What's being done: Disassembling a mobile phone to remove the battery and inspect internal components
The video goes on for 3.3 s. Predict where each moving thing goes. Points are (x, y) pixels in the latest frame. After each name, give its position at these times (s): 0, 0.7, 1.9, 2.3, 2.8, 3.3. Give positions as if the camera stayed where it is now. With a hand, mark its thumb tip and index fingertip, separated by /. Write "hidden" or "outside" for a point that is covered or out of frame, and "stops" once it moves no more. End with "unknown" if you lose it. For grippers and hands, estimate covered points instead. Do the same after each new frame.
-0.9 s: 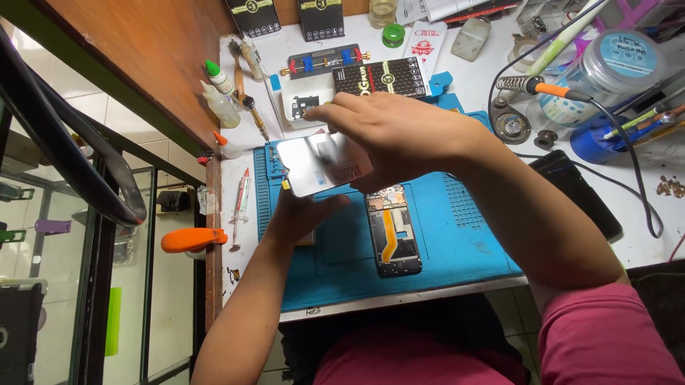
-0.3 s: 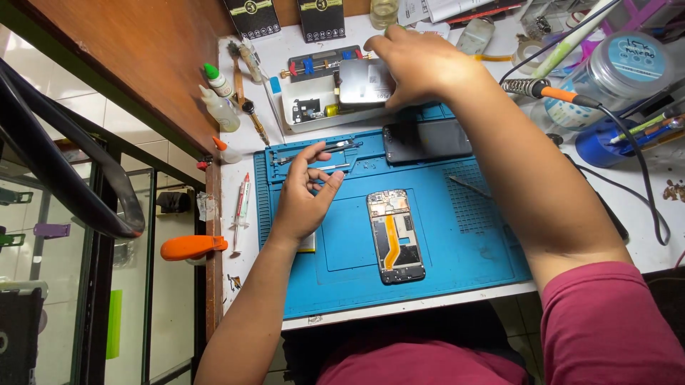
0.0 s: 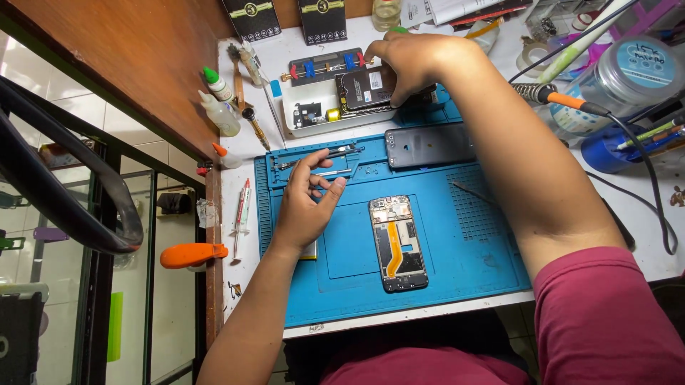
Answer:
opened phone frame with orange ribbon cable: (397, 243) (397, 243) (397, 243) (397, 243) (403, 242) (427, 235)
left hand: (341, 183)/(328, 152) (342, 184)/(330, 154) (355, 198)/(360, 178) (359, 221)/(378, 189) (359, 221)/(379, 190) (358, 208)/(368, 176)
right hand: (397, 108)/(375, 61) (400, 117)/(372, 60) (450, 191)/(449, 188) (397, 308)/(432, 228) (388, 290)/(439, 227) (449, 285)/(470, 206)

